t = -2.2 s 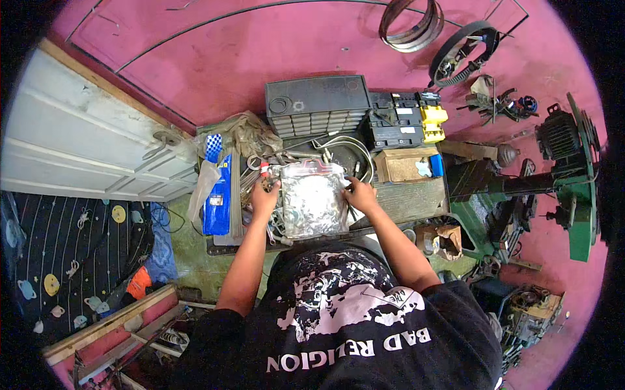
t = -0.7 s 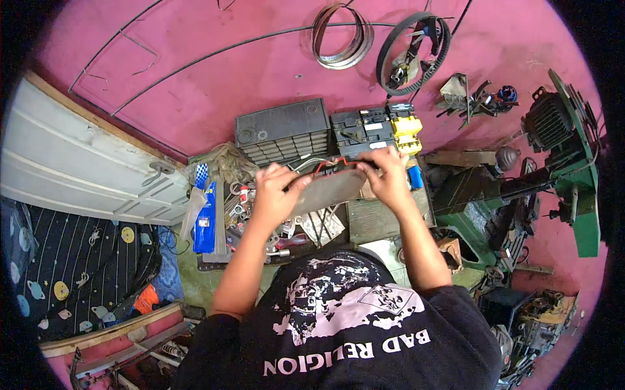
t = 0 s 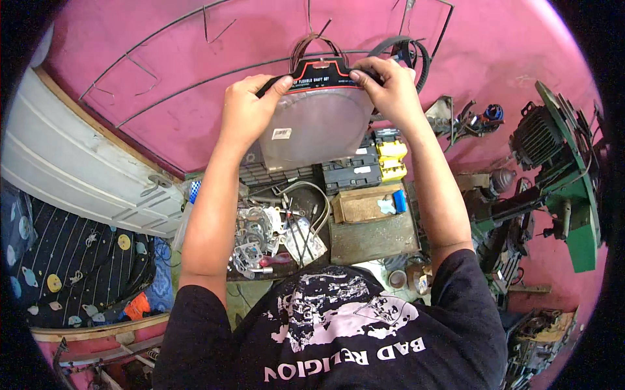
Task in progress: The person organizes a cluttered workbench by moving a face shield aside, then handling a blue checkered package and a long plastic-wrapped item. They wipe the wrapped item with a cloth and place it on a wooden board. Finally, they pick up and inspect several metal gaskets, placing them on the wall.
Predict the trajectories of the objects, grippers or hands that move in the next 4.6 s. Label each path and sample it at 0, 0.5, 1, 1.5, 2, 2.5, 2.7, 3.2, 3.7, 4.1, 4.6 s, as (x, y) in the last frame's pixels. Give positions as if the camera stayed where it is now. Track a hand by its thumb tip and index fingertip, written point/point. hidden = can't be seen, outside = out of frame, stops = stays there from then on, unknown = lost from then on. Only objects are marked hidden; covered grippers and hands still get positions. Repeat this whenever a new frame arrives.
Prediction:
clear plastic package with black and red header: (314, 117) (327, 75) (318, 90) stops
long blue checkered package: (194, 192) (194, 192) (194, 192) (194, 192) (194, 192) (201, 227) (212, 219) (212, 219) (212, 219) (211, 221) (205, 221)
long grayish plastic sleeve: (183, 224) (183, 224) (183, 224) (183, 224) (183, 224) (202, 220) (238, 232) (249, 245) (223, 212) (218, 216) (218, 216)
left hand: (289, 80)/(280, 83) (298, 36)/(293, 44) (287, 55)/(281, 59) (251, 186)/(247, 185) (193, 251)/(184, 243) (211, 247)/(215, 241) (235, 259)/(241, 254) (230, 251)/(234, 249) (222, 229)/(215, 223) (234, 256)/(224, 244) (224, 258)/(220, 247)
right hand: (353, 75)/(355, 67) (354, 28)/(359, 26) (335, 45)/(339, 39) (341, 164)/(340, 153) (315, 244)/(314, 236) (277, 251)/(276, 242) (271, 253)/(264, 232) (290, 247)/(290, 241) (301, 266)/(306, 255) (312, 255)/(315, 250) (310, 249)/(310, 239)

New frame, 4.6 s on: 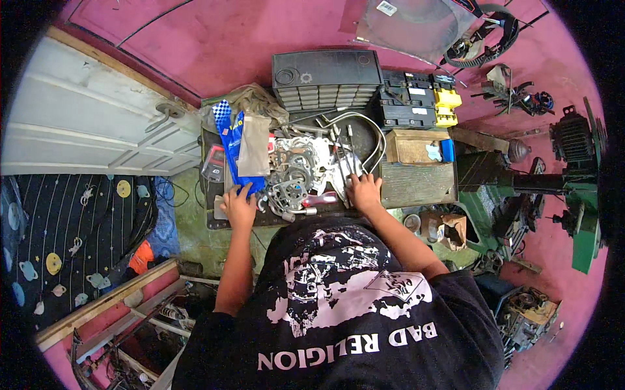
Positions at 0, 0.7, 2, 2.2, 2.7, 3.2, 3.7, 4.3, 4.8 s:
long blue checkered package: (234, 154) (226, 147) (320, 193) (337, 201) (372, 199) (383, 211) (385, 210) (382, 201) (382, 206)
black cable with metal ends: (342, 164) (353, 156) (350, 151) stops
left hand: (253, 197)/(248, 184) (256, 183)/(251, 166) (275, 221)/(271, 213) (284, 206)/(275, 200) (372, 208)/(359, 194) (374, 221)/(372, 213) (382, 216)/(371, 207) (368, 216)/(362, 218) (383, 227)/(374, 204)
right hand: (353, 187)/(352, 176) (358, 192)/(362, 179) (355, 172)/(351, 166) (371, 174)/(367, 182) (380, 196)/(370, 192) (381, 217)/(384, 212) (381, 213)/(379, 210) (392, 203)/(395, 202) (389, 206)/(394, 204)

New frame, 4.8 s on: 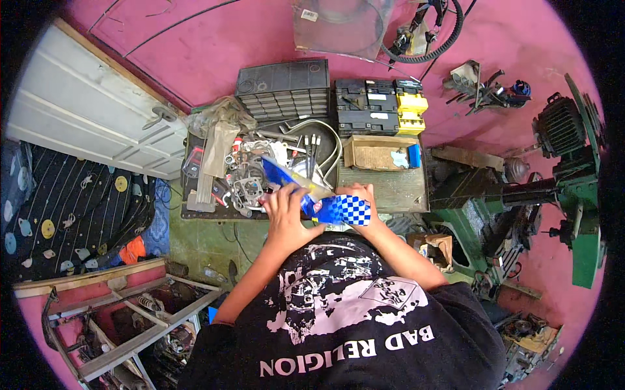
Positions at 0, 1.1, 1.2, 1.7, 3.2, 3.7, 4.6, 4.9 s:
long blue checkered package: (311, 195) (286, 203) (278, 195) (254, 189) (251, 174) (257, 177) (262, 185) (261, 183)
black cable with metal ends: (307, 156) (307, 156) (307, 156) (304, 166) (328, 171) (328, 169) (302, 189) (293, 191)
left hand: (322, 222)/(309, 196) (297, 219)/(290, 189) (288, 217)/(281, 177) (257, 211)/(243, 173) (247, 197)/(239, 166) (255, 198)/(244, 168) (260, 202)/(253, 174) (263, 203)/(254, 172)
right hand: (336, 205)/(341, 203) (304, 221)/(305, 205) (301, 211)/(300, 199) (277, 202)/(280, 198) (348, 153)/(350, 155) (351, 155)/(351, 155) (295, 182)/(297, 183) (287, 192)/(292, 187)

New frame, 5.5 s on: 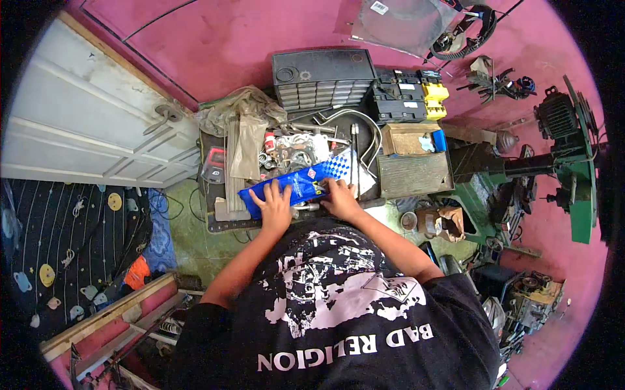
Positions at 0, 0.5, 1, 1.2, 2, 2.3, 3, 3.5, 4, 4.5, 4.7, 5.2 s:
long blue checkered package: (297, 185) (299, 174) (298, 161) (305, 165) (299, 176) (299, 175) (315, 179) (315, 189) (323, 177) (342, 178) (366, 177) (401, 164)
left hand: (287, 203)/(287, 185) (287, 207)/(280, 193) (270, 173)/(265, 170) (273, 169)/(269, 164) (271, 182)/(268, 176) (297, 175)/(290, 168) (304, 178)/(301, 176) (314, 184)/(314, 180) (311, 180)/(312, 178) (314, 187)/(308, 181) (335, 183)/(332, 178) (375, 164)/(372, 162)
right hand: (322, 201)/(324, 183) (322, 182)/(323, 176) (327, 159)/(325, 134) (339, 158)/(336, 147) (335, 161)/(329, 157) (334, 162)/(329, 159) (347, 178)/(338, 173) (355, 172)/(344, 167) (361, 165)/(349, 159) (384, 171)/(380, 168) (405, 175)/(403, 173) (429, 164)/(427, 159)

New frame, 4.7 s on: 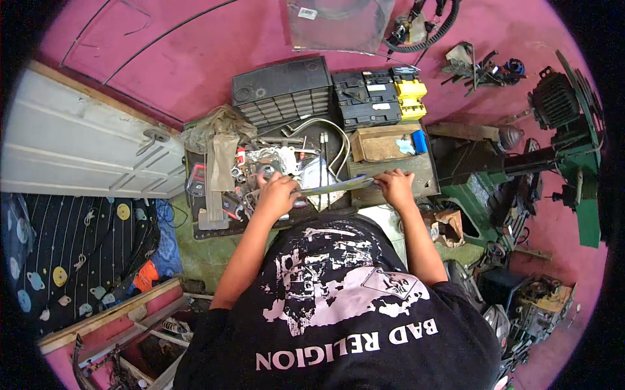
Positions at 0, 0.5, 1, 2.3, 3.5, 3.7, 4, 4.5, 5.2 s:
long blue checkered package: (334, 186) (376, 169) (380, 167) (382, 165) (385, 164) (385, 164) (390, 163) (384, 165) (385, 166)
black cable with metal ends: (321, 170) (321, 170) (321, 170) (333, 165) (329, 210) (375, 197) (456, 168) (481, 146) (475, 139)
left hand: (299, 194)/(296, 189) (344, 172)/(342, 170) (354, 172)/(350, 169) (318, 190)/(312, 190) (312, 228)/(312, 224) (337, 214)/(337, 211) (392, 185)/(388, 181) (401, 158)/(400, 150) (395, 161)/(396, 160)
right hand: (378, 181)/(377, 180) (409, 168)/(407, 162) (408, 161)/(409, 158) (415, 170)/(420, 158) (362, 197)/(361, 191) (393, 192)/(392, 190) (446, 180)/(445, 179) (471, 164)/(472, 163) (463, 154)/(464, 153)

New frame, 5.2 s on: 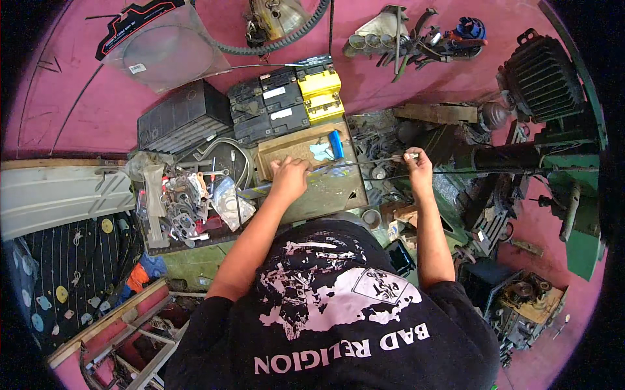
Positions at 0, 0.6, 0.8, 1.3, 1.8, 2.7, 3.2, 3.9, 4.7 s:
black cable with metal ends: (363, 162) (329, 171) (329, 169) (328, 167) hidden hidden hidden hidden hidden
left hand: (307, 173)/(308, 171) (308, 174)/(309, 172) (306, 173)/(308, 171) (305, 176)/(304, 172) (303, 176)/(304, 175) (301, 176)/(303, 174) (302, 181)/(303, 178) (305, 189)/(304, 186) (305, 183)/(304, 180)
right hand: (404, 155)/(405, 153) (336, 167)/(336, 167) (330, 172)/(334, 167) (333, 165)/(333, 168) (329, 173)/(328, 167) (329, 182)/(328, 176) (327, 190)/(323, 187) (343, 189)/(335, 183) (331, 182)/(342, 180)

